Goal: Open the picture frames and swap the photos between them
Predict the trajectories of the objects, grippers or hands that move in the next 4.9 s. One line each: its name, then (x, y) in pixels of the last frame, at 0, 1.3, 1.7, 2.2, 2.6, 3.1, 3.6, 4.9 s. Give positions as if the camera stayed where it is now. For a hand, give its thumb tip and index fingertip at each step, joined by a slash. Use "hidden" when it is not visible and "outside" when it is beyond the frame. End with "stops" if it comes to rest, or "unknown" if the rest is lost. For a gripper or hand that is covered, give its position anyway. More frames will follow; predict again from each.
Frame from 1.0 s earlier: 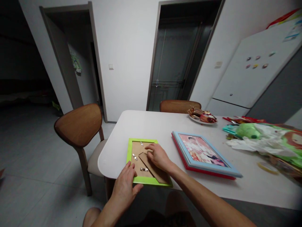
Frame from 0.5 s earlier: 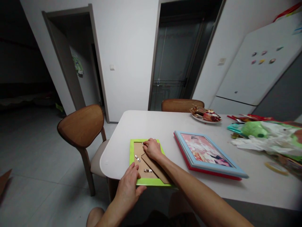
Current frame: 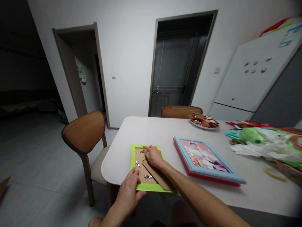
lime green picture frame: (151, 167) (153, 166) (155, 165) (155, 163) (155, 167) stops
brown backing board with stand: (150, 166) (119, 164) (119, 166) (117, 165) stops
blue photo of woman in gown: hidden (152, 164) (155, 163) (151, 156) (130, 159) (133, 163) (131, 157) (155, 162)
left hand: (142, 192)/(143, 183) (110, 164)/(109, 160) (124, 168)/(123, 159) (158, 172)/(162, 160) (120, 167)/(117, 157) (120, 175)/(120, 167) (134, 171)/(139, 156) (147, 183)/(148, 173)
right hand: (146, 151)/(144, 149) (167, 166)/(166, 156) (170, 165)/(169, 151) (164, 157)/(167, 146) (170, 164)/(169, 154) (164, 164)/(162, 155) (141, 153)/(145, 140) (167, 158)/(164, 149)

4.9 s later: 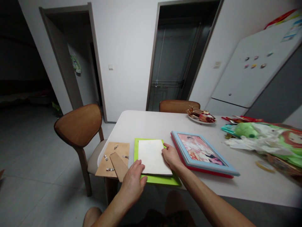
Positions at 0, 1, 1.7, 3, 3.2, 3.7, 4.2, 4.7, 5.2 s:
brown backing board with stand: (114, 159) (114, 159) (115, 159) (152, 158) (153, 159) (152, 159) stops
left hand: (144, 177)/(146, 167) (139, 180)/(142, 167) (104, 175)/(107, 167) (148, 183)/(150, 175) (147, 184)/(149, 176) (147, 184)/(147, 169) (146, 185)/(148, 171) stops
right hand: (164, 152)/(161, 143) (157, 155)/(156, 149) (119, 175)/(117, 160) (163, 158)/(161, 161) (165, 158)/(161, 159) (165, 157)/(162, 157) (161, 158)/(160, 156) (154, 175)/(151, 179) (141, 157)/(141, 162)

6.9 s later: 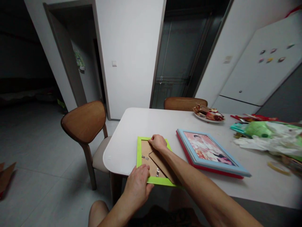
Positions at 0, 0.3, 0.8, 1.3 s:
lime green picture frame: (156, 160) (154, 160) (155, 160) (182, 142)
brown backing board with stand: (155, 159) (155, 159) (155, 158) (179, 138)
left hand: (150, 185)/(152, 170) (148, 184)/(149, 169) (156, 188)/(158, 175) (189, 160)/(177, 147)
right hand: (150, 140)/(151, 141) (157, 167)/(152, 169) (172, 164)/(166, 156) (179, 156)/(168, 150)

